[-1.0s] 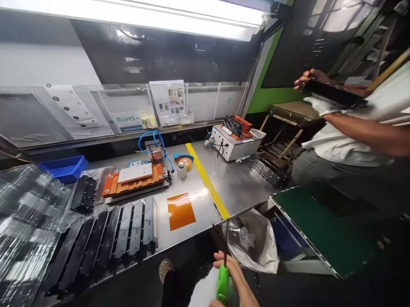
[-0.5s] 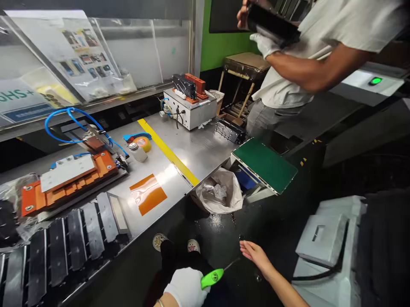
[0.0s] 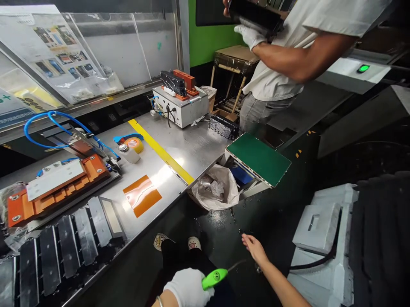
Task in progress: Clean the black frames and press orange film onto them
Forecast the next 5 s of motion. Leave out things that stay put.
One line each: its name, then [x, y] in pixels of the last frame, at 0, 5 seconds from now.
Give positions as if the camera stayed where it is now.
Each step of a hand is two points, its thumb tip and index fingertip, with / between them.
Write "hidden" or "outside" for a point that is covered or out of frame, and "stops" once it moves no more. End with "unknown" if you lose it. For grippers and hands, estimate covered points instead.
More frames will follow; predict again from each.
left hand: [211, 289]/[204, 292] outside/[23, 272]

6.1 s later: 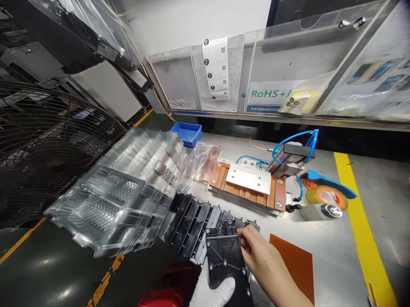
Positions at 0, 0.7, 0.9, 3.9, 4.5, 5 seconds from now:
black plastic frame with metal studs: [227, 269] [228, 271] [221, 267] outside outside outside
left hand: [228, 280]/[222, 250] [223, 269]/[223, 248] [215, 258]/[219, 244] unknown
right hand: [240, 241]/[237, 243] [243, 252]/[237, 253] [237, 250]/[232, 244] [274, 284]/[253, 257] unknown

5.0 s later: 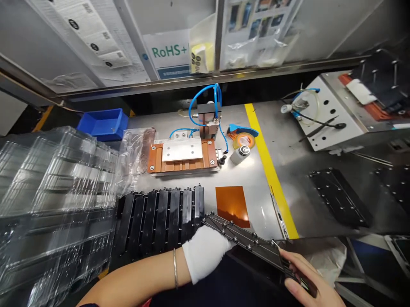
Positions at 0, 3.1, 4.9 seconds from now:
black plastic frame with metal studs: [256, 260] [259, 272] [272, 289]
left hand: [231, 242]/[242, 242] outside/[283, 287] [234, 269]/[243, 244]
right hand: [283, 274]/[275, 251] outside/[284, 277] unknown

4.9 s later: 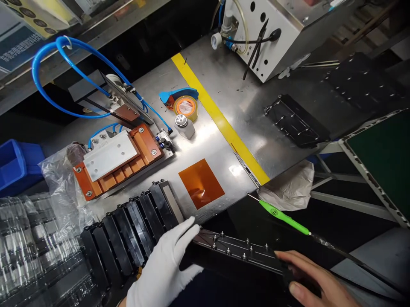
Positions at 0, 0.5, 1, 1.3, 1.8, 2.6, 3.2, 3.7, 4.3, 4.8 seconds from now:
black plastic frame with metal studs: [237, 264] [229, 289] [189, 262] [186, 258] [185, 268] [184, 273] [173, 272] [162, 287] [175, 277] outside
left hand: [200, 263]/[201, 235] [229, 283]/[239, 256] unknown

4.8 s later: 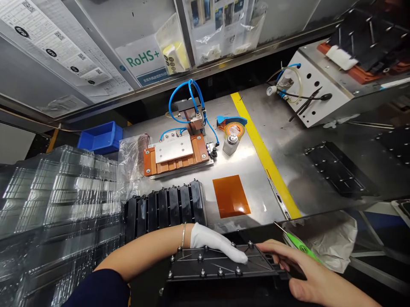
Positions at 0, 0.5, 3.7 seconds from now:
black plastic frame with metal studs: [225, 275] [267, 257] [251, 252]
left hand: [251, 260]/[251, 279] [265, 262]/[276, 257] unknown
right hand: [291, 286]/[256, 248] [312, 289]/[295, 260] [295, 289]/[283, 259]

